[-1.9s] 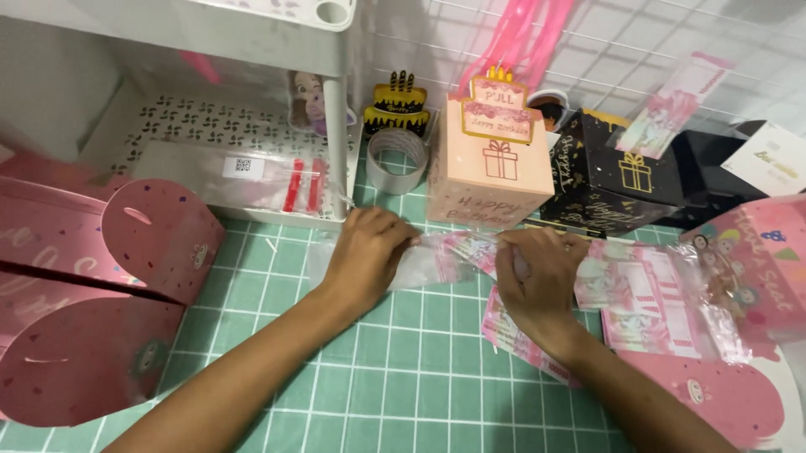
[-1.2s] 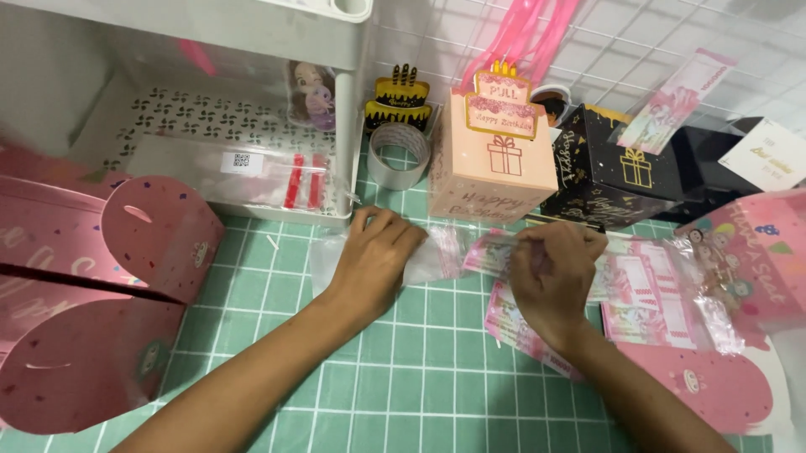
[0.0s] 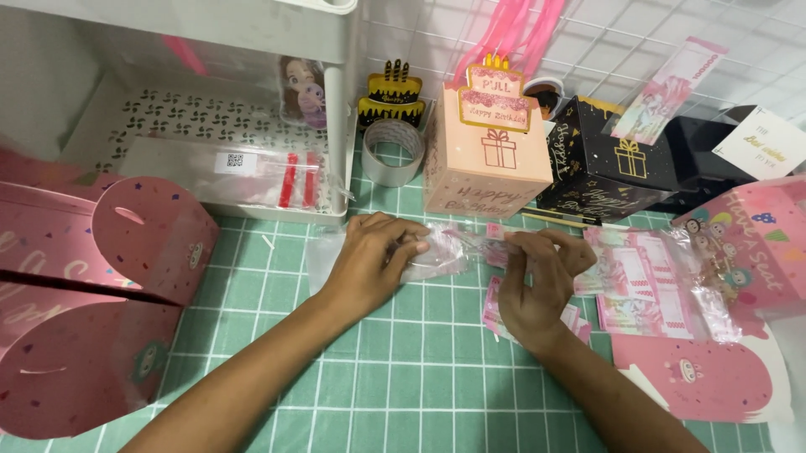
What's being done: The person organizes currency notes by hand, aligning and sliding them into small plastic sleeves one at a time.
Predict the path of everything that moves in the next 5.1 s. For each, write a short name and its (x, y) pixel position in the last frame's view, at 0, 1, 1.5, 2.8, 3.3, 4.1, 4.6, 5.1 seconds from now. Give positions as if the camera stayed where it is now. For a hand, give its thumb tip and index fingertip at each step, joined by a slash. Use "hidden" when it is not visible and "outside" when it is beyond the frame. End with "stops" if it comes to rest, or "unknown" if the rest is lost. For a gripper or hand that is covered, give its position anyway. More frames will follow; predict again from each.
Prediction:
pink banknote: (516, 249) (497, 251) (480, 260) (466, 276) (494, 259) (522, 206) (508, 219) (503, 214)
clear plastic sleeve: (428, 253) (428, 253) (417, 255) (403, 270) (419, 271) (444, 231) (450, 238) (455, 236)
left hand: (425, 247)/(428, 237) (433, 253)/(430, 249) (435, 267)/(430, 251) (426, 268)/(435, 257) (447, 278)/(456, 262) (468, 228)/(475, 207) (479, 228)/(477, 216) (485, 234)/(469, 229)
right hand: (520, 237)/(508, 241) (513, 240)/(500, 243) (484, 241)/(483, 238) (455, 257)/(455, 252) (479, 251)/(483, 228) (538, 199)/(536, 172) (535, 209)/(531, 194) (533, 202)/(536, 183)

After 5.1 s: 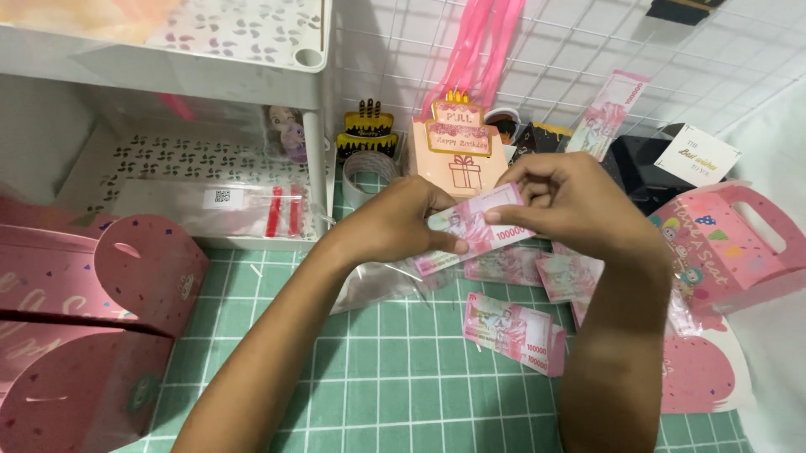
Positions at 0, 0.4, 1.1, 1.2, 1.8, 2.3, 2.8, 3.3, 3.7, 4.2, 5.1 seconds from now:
pink banknote: (471, 229) (458, 238) (454, 228) (459, 223) (445, 231) (434, 233) (449, 260) (455, 228) (448, 231) (441, 235) (434, 244)
clear plastic sleeve: (431, 252) (431, 253) (436, 243) (440, 240) (436, 239) (432, 237) (449, 260) (455, 228) (448, 231) (441, 235) (437, 241)
left hand: (457, 248)/(442, 244) (473, 249)/(452, 247) (473, 238)/(440, 232) (474, 247)/(460, 239) (471, 238)/(455, 233) (475, 230)/(464, 224) (477, 172)/(457, 229) (465, 157)/(424, 201) (457, 152)/(425, 201) (454, 153)/(477, 192) (460, 141)/(488, 171)
right hand: (495, 216)/(497, 199) (490, 213)/(501, 217) (493, 198)/(494, 186) (498, 192)/(501, 181) (486, 204)/(486, 192) (479, 217)/(479, 195) (469, 219)/(474, 206) (475, 208)/(468, 185) (462, 203)/(465, 188) (470, 189)/(465, 205) (459, 222)/(482, 139)

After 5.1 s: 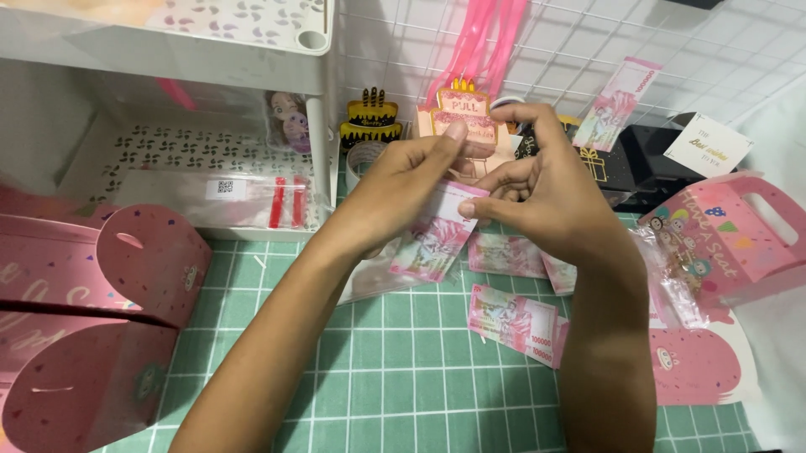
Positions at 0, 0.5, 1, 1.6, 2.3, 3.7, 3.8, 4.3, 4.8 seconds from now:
pink banknote: (438, 233) (466, 210) (524, 206) (590, 269) (603, 277) stops
clear plastic sleeve: (441, 229) (471, 204) (534, 200) (597, 268) (610, 277) stops
pink banknote: (513, 321) (513, 321) (513, 321) (513, 321) (513, 321) (513, 321) (513, 321) (513, 321) (525, 333)
clear plastic sleeve: hidden hidden (399, 306) (414, 308) (458, 288) (428, 290) (429, 291) (400, 274) (409, 340)
left hand: (466, 126)/(494, 158) (434, 293)/(476, 238) (444, 287)/(464, 285) (456, 303)/(468, 301) (487, 237)/(480, 249) (481, 286)/(478, 274) (479, 284)/(479, 280) (435, 279)/(443, 276) (455, 334)/(458, 329)
right hand: (463, 211)/(487, 125) (507, 182)/(531, 98) (578, 192)/(618, 134) (612, 277)/(649, 240) (479, 326)/(477, 321) (485, 288)/(485, 300) (484, 288)/(485, 300) (500, 299)/(502, 278) (503, 335)/(503, 295)

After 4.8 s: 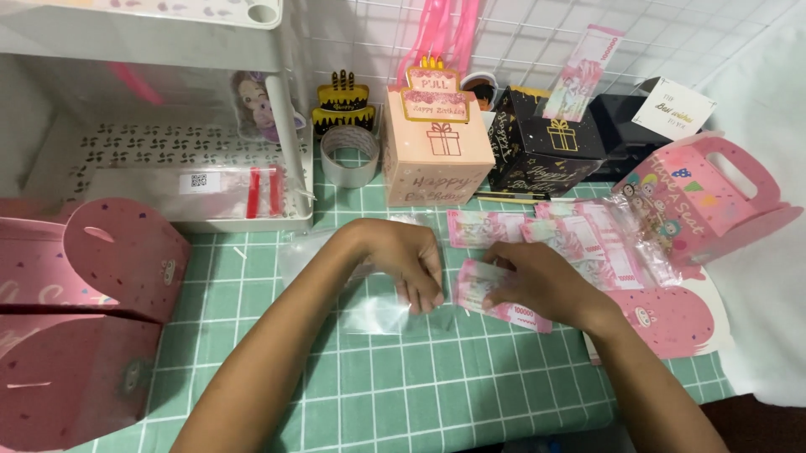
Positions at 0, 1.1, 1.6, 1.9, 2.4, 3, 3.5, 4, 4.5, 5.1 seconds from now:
pink banknote: (501, 296) (475, 208) (465, 216) (462, 219) (457, 200) (445, 200) (448, 172) (445, 180) (440, 191) (430, 181)
clear plastic sleeve: (393, 315) (362, 242) (361, 241) (360, 243) (361, 240) (362, 243) (385, 232) (396, 227) (410, 222) (412, 211)
left hand: (437, 305)/(440, 301) (415, 224)/(419, 228) (420, 229)/(420, 231) (418, 236)/(420, 232) (426, 229)/(414, 234) (432, 223)/(424, 224) (427, 233)/(431, 222) (438, 229)/(414, 217) (447, 230)/(394, 195) (451, 217)/(440, 207)
right hand: (485, 304)/(483, 267) (475, 199)/(477, 208) (448, 228)/(465, 218) (458, 227)/(436, 190) (477, 215)/(486, 200) (475, 219)/(467, 187) (477, 174)/(492, 174) (467, 177)/(477, 174) (465, 178)/(476, 185) (474, 172)/(483, 165)

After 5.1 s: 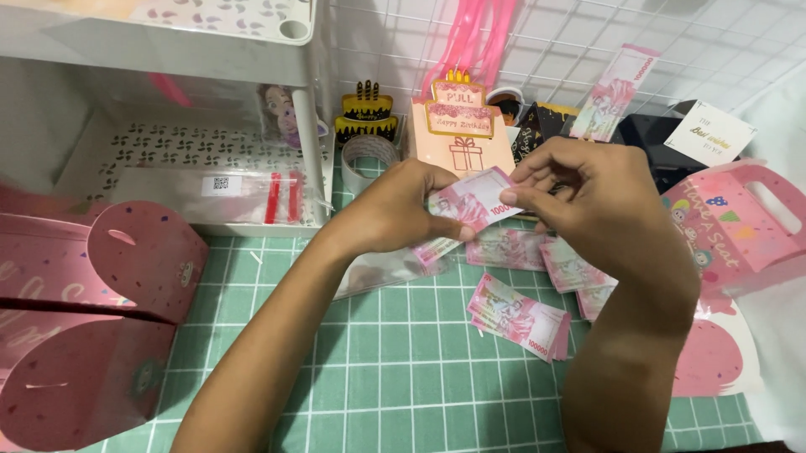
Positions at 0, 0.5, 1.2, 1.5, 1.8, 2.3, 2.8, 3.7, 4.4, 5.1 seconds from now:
pink banknote: (466, 214) (450, 213) (412, 236) (413, 233) (411, 239) (412, 262) (525, 244) (629, 266) hidden hidden
clear plastic sleeve: (440, 235) (437, 227) (412, 236) (413, 233) (411, 239) (414, 258) (531, 242) (636, 267) hidden hidden
pink banknote: (518, 313) (518, 313) (518, 313) (518, 313) (518, 313) (518, 313) (518, 313) (526, 322) (501, 230) (499, 223)
clear plastic sleeve: hidden hidden hidden hidden hidden hidden hidden (375, 265) (391, 260) (390, 259)
left hand: (478, 241)/(467, 230) (476, 230)/(476, 219) (474, 223)/(480, 207) (482, 218)/(480, 202) (476, 218)/(474, 207) (482, 236)/(453, 174) (488, 269)/(493, 249) (498, 296)/(498, 286) (390, 260)/(394, 237) (400, 242)/(399, 232)
right hand: (505, 197)/(515, 191) (496, 220)/(498, 192) (460, 239)/(455, 211) (466, 221)/(462, 189) (456, 223)/(446, 199) (445, 212)/(473, 145) (565, 226)/(582, 173) (531, 308)/(533, 286) (507, 229)/(531, 233) (504, 222)/(498, 214)

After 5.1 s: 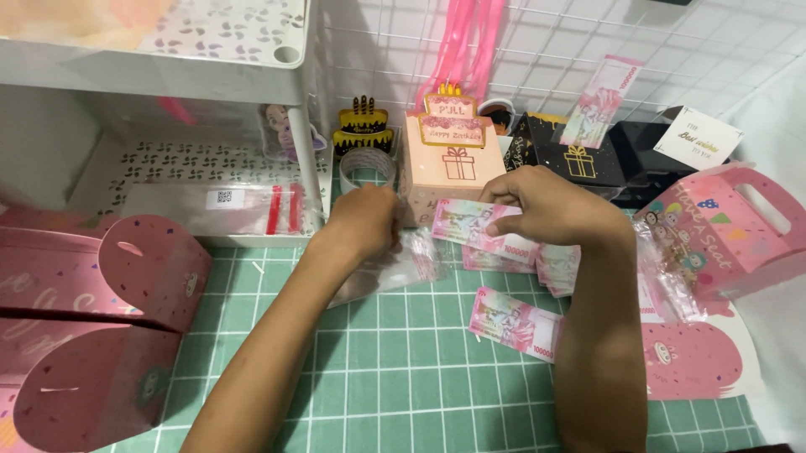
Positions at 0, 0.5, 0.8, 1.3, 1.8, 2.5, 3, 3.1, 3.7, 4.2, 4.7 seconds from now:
pink banknote: (486, 229) (524, 228) (514, 225) (496, 244) (497, 254) (492, 261) (494, 261) (492, 261) (484, 267) stops
clear plastic sleeve: (384, 267) (383, 268) (381, 268) (372, 267) stops
left hand: (394, 250)/(393, 241) (434, 257)/(436, 263) (427, 253)/(435, 258) (422, 256)/(429, 258) (418, 261)/(429, 261) (424, 267)/(422, 270) (422, 267)/(428, 267) (422, 268)/(426, 268) (420, 272)/(425, 269) (424, 266)/(427, 262) (430, 264)/(428, 263)
right hand: (492, 228)/(487, 220) (526, 235)/(516, 223) (507, 229)/(502, 223) (487, 250)/(473, 211) (478, 246)/(470, 222) (470, 255)/(470, 224) (472, 254)/(472, 221) (470, 253)/(469, 221) (461, 263)/(458, 233) (464, 256)/(450, 241) (461, 261)/(447, 244)

